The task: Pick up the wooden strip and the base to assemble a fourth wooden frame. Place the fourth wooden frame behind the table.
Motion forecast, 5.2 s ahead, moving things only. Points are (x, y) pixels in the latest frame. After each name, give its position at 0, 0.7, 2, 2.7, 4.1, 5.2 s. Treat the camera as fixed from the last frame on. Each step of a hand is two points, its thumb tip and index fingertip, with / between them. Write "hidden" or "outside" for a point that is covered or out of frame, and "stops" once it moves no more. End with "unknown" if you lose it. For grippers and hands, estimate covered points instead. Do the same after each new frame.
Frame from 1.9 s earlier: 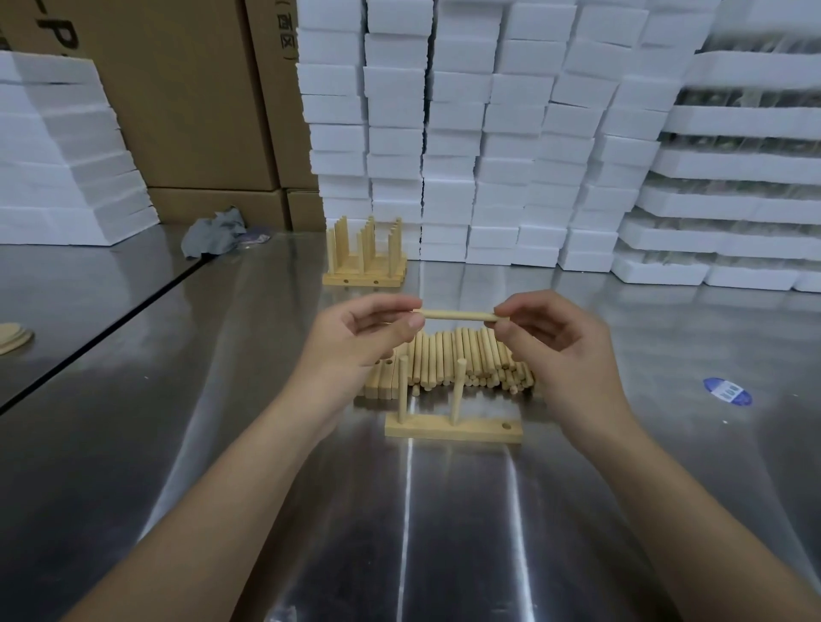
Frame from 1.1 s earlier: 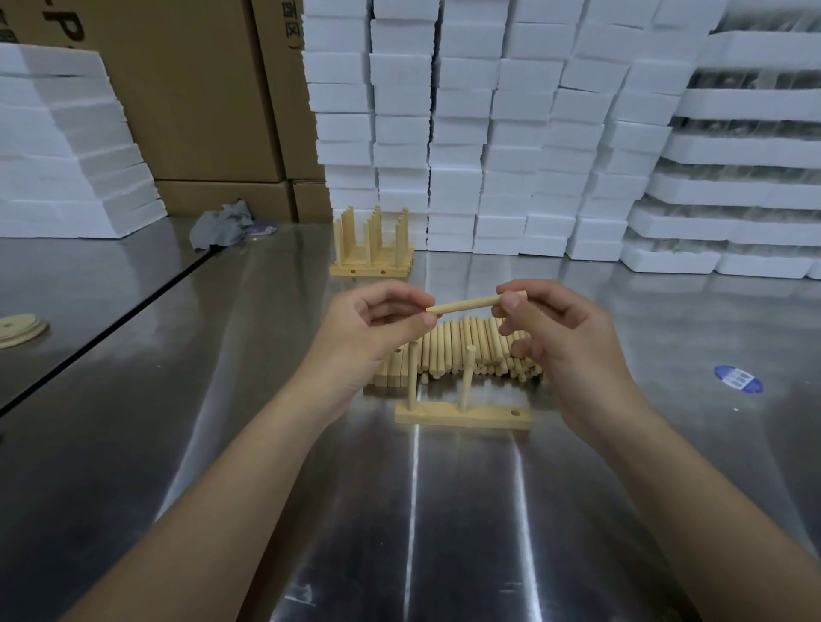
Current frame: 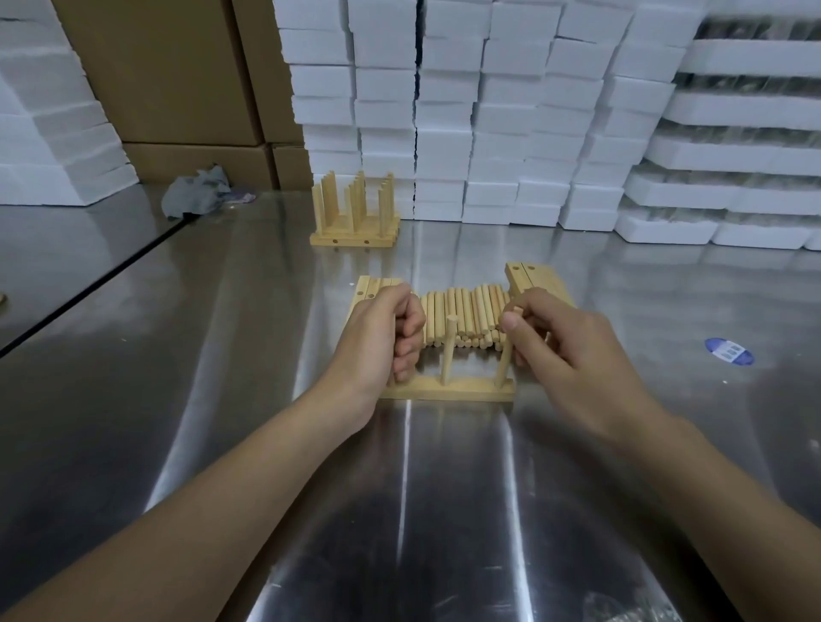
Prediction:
wooden base with upright pegs: (448, 389) (448, 389) (335, 259) (355, 246) stops
wooden dowel: (507, 351) (509, 343) (367, 223) (382, 212) stops
three-hole wooden base: (520, 280) (520, 280) (520, 280) (520, 280) (526, 298) (458, 386)
left hand: (407, 294)/(404, 336) (412, 295)/(411, 343) (310, 262)/(310, 260) (329, 241)/(313, 237) (437, 343)/(434, 291) (419, 397)/(408, 371)
right hand: (507, 314)/(510, 337) (483, 350)/(515, 366) (479, 361)/(460, 349) (474, 352)/(465, 360) (523, 346)/(524, 315) (509, 401)/(499, 373)

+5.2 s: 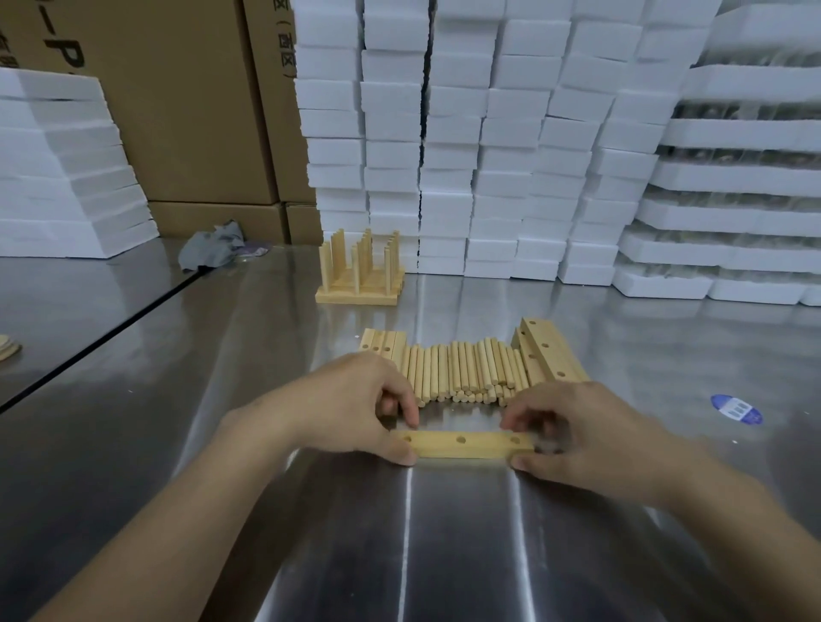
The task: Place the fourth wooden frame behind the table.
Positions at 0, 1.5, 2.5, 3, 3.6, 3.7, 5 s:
wooden dowel: hidden (437, 355) (460, 389) (410, 398) (420, 414) (419, 414) (464, 411)
left hand: (422, 455)/(411, 426) (410, 312)/(422, 322) (453, 337)/(457, 351) (418, 377)/(406, 380) (422, 407)/(425, 396) (420, 406)/(422, 397) (472, 363)/(489, 386)
right hand: (515, 460)/(504, 430) (488, 416)/(487, 396) (457, 435)/(480, 448) (468, 453)/(471, 437) (475, 444)/(475, 430) (475, 445)/(475, 431) (484, 448)/(493, 434)

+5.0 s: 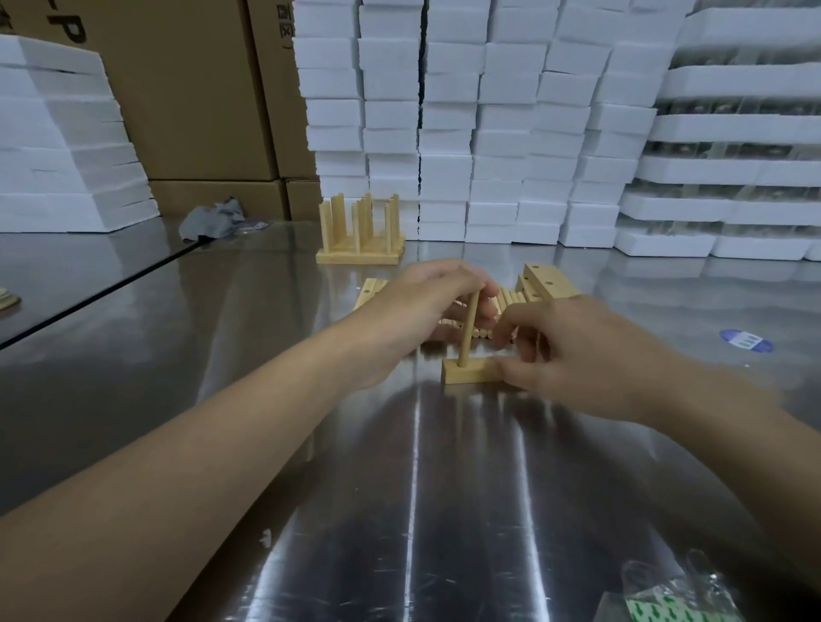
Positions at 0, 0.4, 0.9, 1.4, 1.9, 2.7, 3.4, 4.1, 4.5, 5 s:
three-hole wooden base: (480, 371) (471, 373) (467, 375) (509, 369) (488, 363) (451, 368) stops
wooden dowel: (468, 328) (469, 325) (474, 322) (458, 321) (438, 316) (397, 322) (393, 323) (395, 332) stops
wooden dowel: hidden hidden hidden hidden hidden hidden hidden (477, 277) (472, 255) (447, 321)
left hand: (475, 279)/(493, 299) (476, 276)/(495, 288) (479, 273)/(491, 291) (456, 367)/(442, 359) (437, 360)/(423, 353) (399, 370)/(393, 359) (398, 368)/(393, 360) (444, 300)/(439, 282) (436, 258)/(436, 253) (447, 277)/(452, 269)
right hand: (489, 361)/(499, 352) (461, 339)/(455, 350) (449, 347)/(471, 360) (545, 298)/(534, 277) (513, 325)/(514, 289) (480, 329)/(473, 313) (488, 318)/(477, 304) (518, 266)/(511, 259) (513, 265)/(523, 256) (452, 344)/(458, 353)

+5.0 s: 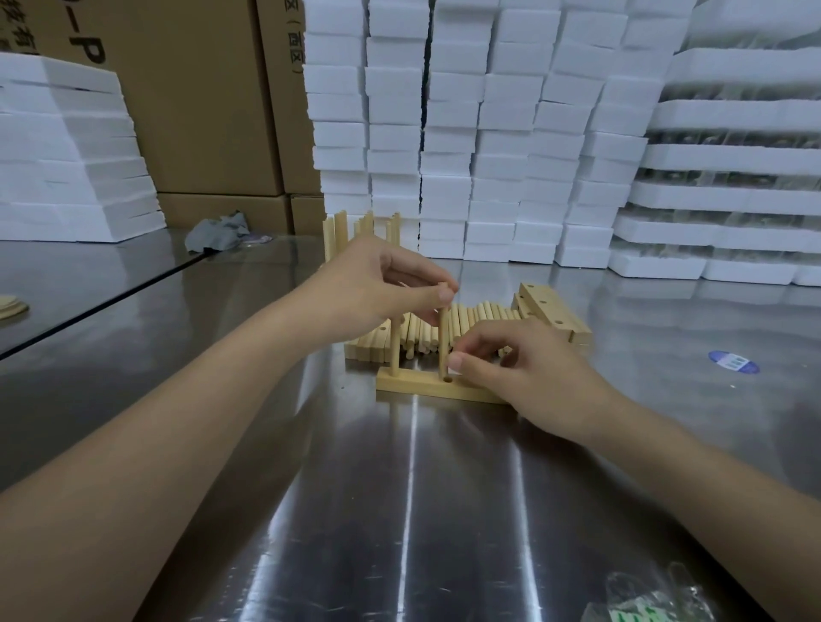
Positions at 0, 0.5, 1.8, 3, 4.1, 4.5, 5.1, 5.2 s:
wooden dowel: (444, 337) (448, 340) (448, 345) (450, 346) (457, 355) stops
left hand: (444, 294)/(450, 288) (451, 306)/(460, 295) (451, 317)/(473, 309) (457, 305)/(481, 302) (430, 354)/(436, 317) (429, 356)/(436, 320) (441, 278)/(448, 273) (440, 285)/(445, 275)
right hand: (448, 360)/(454, 368) (448, 352)/(448, 366) (435, 356)/(459, 372) (429, 359)/(448, 364) (486, 344)/(471, 313) (490, 343)/(485, 329) (541, 271)/(527, 261) (535, 278)/(521, 267)

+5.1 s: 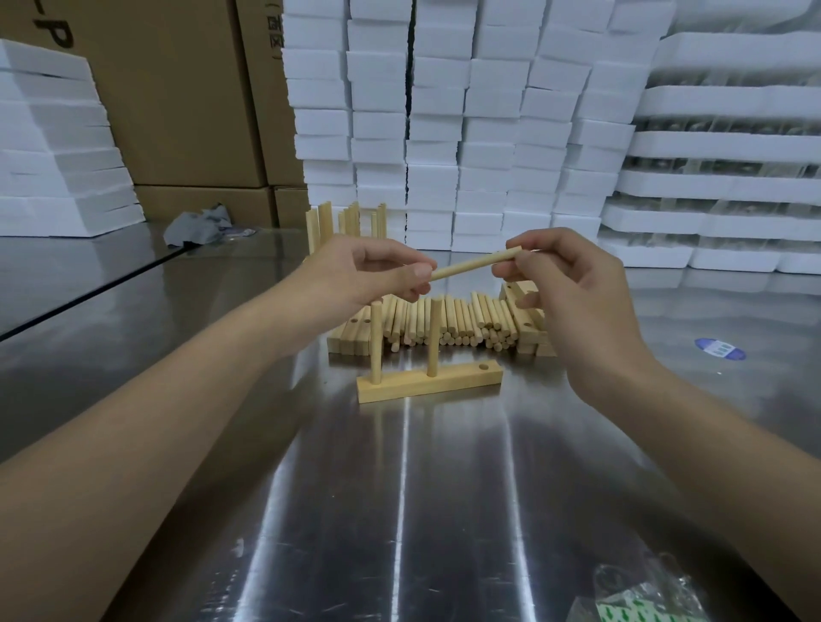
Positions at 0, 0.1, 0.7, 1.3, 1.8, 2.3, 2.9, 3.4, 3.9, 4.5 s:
wooden dowel: (376, 341) (376, 341) (376, 341) (376, 341) (376, 341) (376, 341) hidden hidden hidden (376, 379)
wooden dowel: (434, 337) (434, 337) (434, 337) (434, 337) (434, 337) (434, 337) (434, 337) (434, 337) (434, 337) (434, 365)
wooden dowel: (472, 264) (469, 265) (487, 305) (494, 336) (495, 335) (489, 333) (493, 331) (495, 331) (490, 337) (489, 330)
left hand: (424, 267)/(432, 262) (424, 274)/(429, 264) (430, 275)/(438, 281) (437, 289)/(441, 298) (439, 287)/(443, 301) (446, 236)/(465, 218) (463, 342)/(532, 286) (464, 324)/(517, 285) (448, 319)/(506, 294) (447, 318)/(484, 337)
right hand: (527, 259)/(512, 248) (521, 266)/(507, 254) (512, 255)/(517, 275) (490, 293)/(512, 305) (492, 292)/(504, 305) (473, 340)/(495, 355) (464, 360)/(505, 360) (467, 352)/(514, 353) (469, 355)/(494, 351) (474, 387)/(519, 389)

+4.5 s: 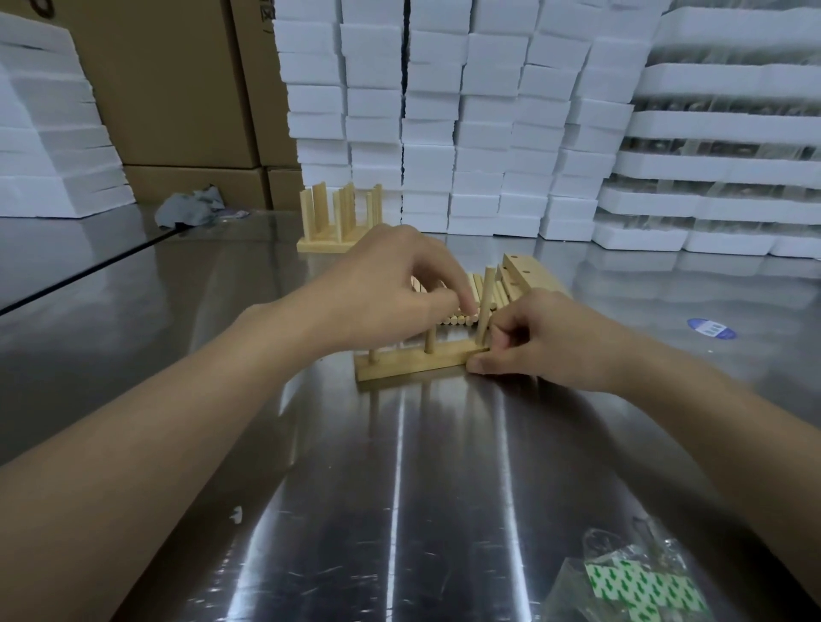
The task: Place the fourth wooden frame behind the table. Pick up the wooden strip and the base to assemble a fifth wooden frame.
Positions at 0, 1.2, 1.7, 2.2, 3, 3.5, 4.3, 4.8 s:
three-hole wooden base: (425, 359) (425, 204) (423, 238) (422, 233) stops
wooden dowel: (372, 355) (397, 169) (398, 214) (399, 209) stops
wooden dowel: (430, 336) (425, 162) (422, 208) stops
wooden dowel: (485, 307) (467, 182) (453, 216) (453, 215) (449, 208) stops
three-hole wooden base: hidden (531, 282) (531, 282) (531, 282) (531, 282) (531, 282) (535, 277) (528, 254)
left hand: (443, 293)/(479, 313) (319, 267)/(338, 269) (319, 279)/(336, 272) (323, 275)/(339, 272) (322, 276)/(338, 274) (331, 271)/(341, 275) (350, 272)/(348, 278) (348, 271)/(349, 276)
right hand: (470, 364)/(513, 366) (453, 214)/(454, 207) (450, 237)/(456, 236) (452, 235)/(457, 233) (449, 242)/(455, 234) (546, 170)/(555, 194) (521, 280)/(525, 267) (537, 259)/(529, 240)

